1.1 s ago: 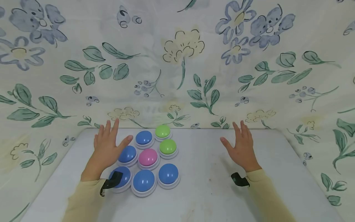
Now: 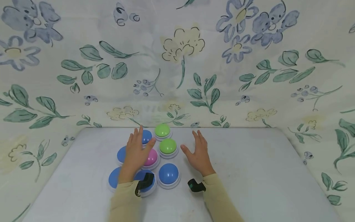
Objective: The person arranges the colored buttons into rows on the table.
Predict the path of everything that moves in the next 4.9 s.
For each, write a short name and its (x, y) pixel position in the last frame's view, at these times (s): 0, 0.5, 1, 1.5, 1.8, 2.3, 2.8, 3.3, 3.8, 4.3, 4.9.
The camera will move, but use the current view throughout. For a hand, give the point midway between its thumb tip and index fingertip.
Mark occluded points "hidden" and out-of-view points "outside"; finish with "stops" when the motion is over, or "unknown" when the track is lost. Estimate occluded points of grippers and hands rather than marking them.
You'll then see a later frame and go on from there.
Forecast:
green dome button with white base: (168, 147) (168, 147) (168, 147) (169, 147) (171, 146) (174, 141) (180, 139) (188, 138) (201, 137) (210, 136) (221, 137)
left hand: (140, 132) (155, 138) (157, 148) (156, 148) (157, 146) (161, 142) (165, 140) (174, 139) (187, 139) (195, 137) (205, 138)
right hand: (179, 138) (170, 145) (167, 148) (167, 147) (168, 145) (172, 141) (177, 138) (186, 138) (197, 137) (207, 136) (217, 137)

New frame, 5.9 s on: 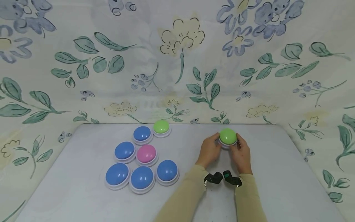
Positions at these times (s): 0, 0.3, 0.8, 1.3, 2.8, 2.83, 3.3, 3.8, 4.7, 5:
left hand: (210, 137) (210, 138) (211, 138) (208, 137) (163, 125) (162, 125) (152, 125) (146, 126) (150, 131) (151, 130)
right hand: (225, 139) (224, 139) (224, 140) (226, 139) (185, 131) (184, 131) (171, 126) (163, 127) (159, 130) (160, 129)

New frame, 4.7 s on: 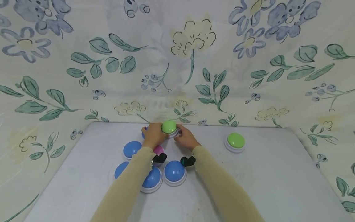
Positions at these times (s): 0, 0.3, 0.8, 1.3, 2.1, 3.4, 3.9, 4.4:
green dome button with white base: (169, 128) (170, 128) (173, 126) (176, 126) (189, 132) (207, 135) (210, 136) (212, 138)
left hand: (158, 131) (159, 130) (160, 127) (165, 128) (176, 133) (194, 136) (195, 137) (197, 139)
right hand: (167, 130) (168, 130) (170, 129) (173, 128) (185, 133) (202, 137) (205, 139) (208, 141)

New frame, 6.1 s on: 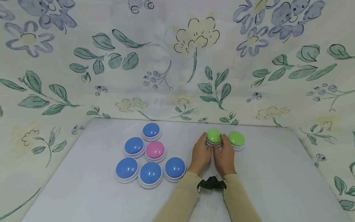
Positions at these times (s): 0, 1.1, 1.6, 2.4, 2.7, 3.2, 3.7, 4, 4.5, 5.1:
left hand: (199, 138) (185, 127) (166, 122) (136, 120) (131, 121) (129, 123) (133, 128) (134, 129) stops
right hand: (208, 139) (199, 137) (191, 134) (168, 128) (161, 128) (152, 127) (148, 129) (146, 131) stops

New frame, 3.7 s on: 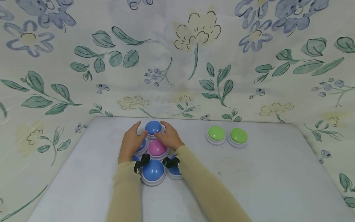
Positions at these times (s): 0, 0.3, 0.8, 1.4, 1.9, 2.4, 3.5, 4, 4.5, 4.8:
blue dome button with white base: (154, 128) (154, 129) (154, 128) (153, 129) (151, 127) (153, 123) (165, 123) (172, 126) (179, 130) (182, 132)
left hand: (135, 126) (137, 127) (139, 130) (138, 130) (137, 128) (138, 125) (151, 126) (158, 128) (164, 131) (167, 133)
right hand: (150, 127) (148, 129) (149, 130) (149, 131) (149, 128) (150, 125) (163, 126) (170, 129) (176, 132) (179, 134)

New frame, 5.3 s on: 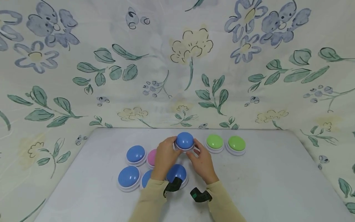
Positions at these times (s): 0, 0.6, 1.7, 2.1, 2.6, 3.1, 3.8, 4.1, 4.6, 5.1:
blue dome button with white base: (185, 141) (188, 143) (192, 142) stops
left hand: (171, 143) (174, 145) (179, 145) (180, 145) (180, 145) (178, 143) (168, 142) (164, 149) (161, 162) (165, 176)
right hand: (182, 144) (184, 145) (189, 145) (189, 146) (188, 146) (190, 145) (186, 147) (182, 154) (177, 164) (175, 173)

